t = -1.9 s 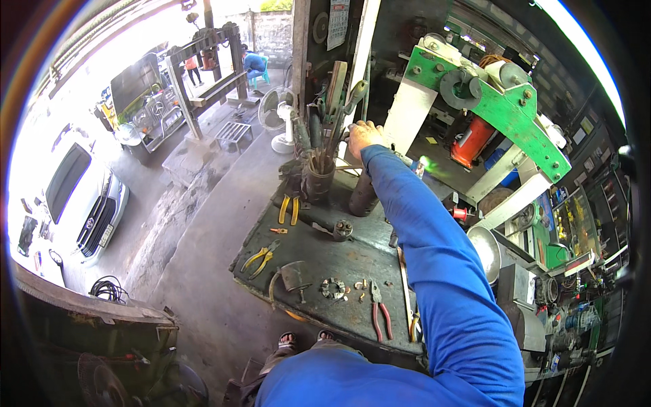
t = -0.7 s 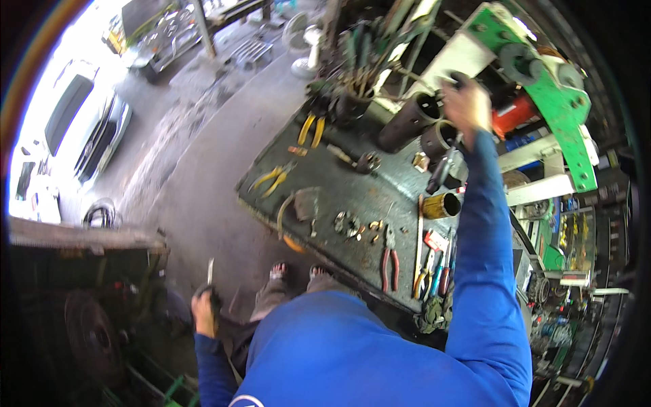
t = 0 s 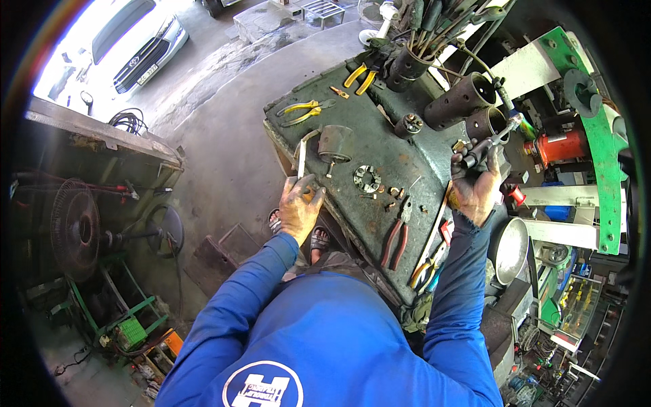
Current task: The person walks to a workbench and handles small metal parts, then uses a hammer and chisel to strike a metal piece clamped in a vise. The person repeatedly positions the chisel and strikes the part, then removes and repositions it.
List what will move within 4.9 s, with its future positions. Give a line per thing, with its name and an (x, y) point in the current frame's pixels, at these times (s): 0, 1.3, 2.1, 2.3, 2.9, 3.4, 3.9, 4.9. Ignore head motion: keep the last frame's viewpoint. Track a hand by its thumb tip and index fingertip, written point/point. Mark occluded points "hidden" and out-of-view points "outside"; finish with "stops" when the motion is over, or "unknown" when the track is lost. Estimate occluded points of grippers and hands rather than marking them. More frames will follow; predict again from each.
long soldering iron with dark handle: (477, 155) (387, 185) (386, 176) stops
flat narrow steel blade tool: (301, 165) (316, 164) (318, 163) stops
left hand: (322, 192)/(311, 178) (332, 184)/(324, 177) stops
right hand: (496, 149)/(478, 144) (409, 211)/(418, 191) (415, 199)/(416, 176) (418, 194)/(416, 171) stops

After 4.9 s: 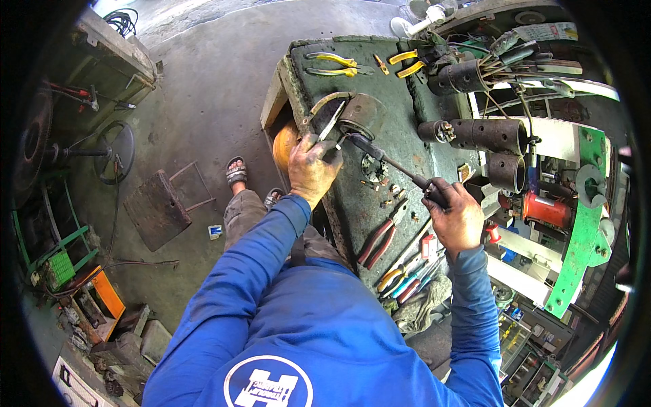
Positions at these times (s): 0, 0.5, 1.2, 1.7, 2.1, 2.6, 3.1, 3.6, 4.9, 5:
right hand: (426, 203)/(436, 182) (425, 204)/(435, 184) (435, 203)/(434, 180) (441, 204)/(435, 179) (439, 204)/(434, 180) (438, 206)/(435, 182) (439, 207)/(435, 181) (432, 206)/(435, 182) (439, 207)/(435, 180) (440, 208)/(436, 181)

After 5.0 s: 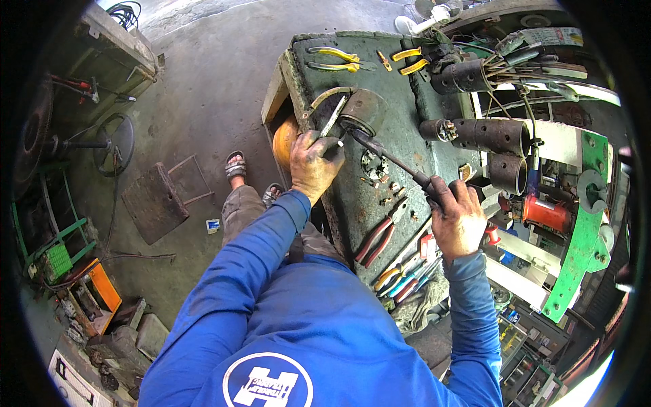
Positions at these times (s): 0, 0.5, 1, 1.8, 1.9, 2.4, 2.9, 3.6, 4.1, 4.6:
flat narrow steel blade tool: (332, 121) (306, 136) (323, 141) (329, 137) (329, 137) (321, 137) (315, 122) (327, 122) stops
left hand: (340, 150)/(336, 141) (295, 167)/(303, 159) (306, 166)/(318, 149) (312, 157)/(323, 142) (312, 157)/(323, 142) (303, 160)/(313, 146) (338, 153)/(325, 136) (343, 154)/(336, 143) stops

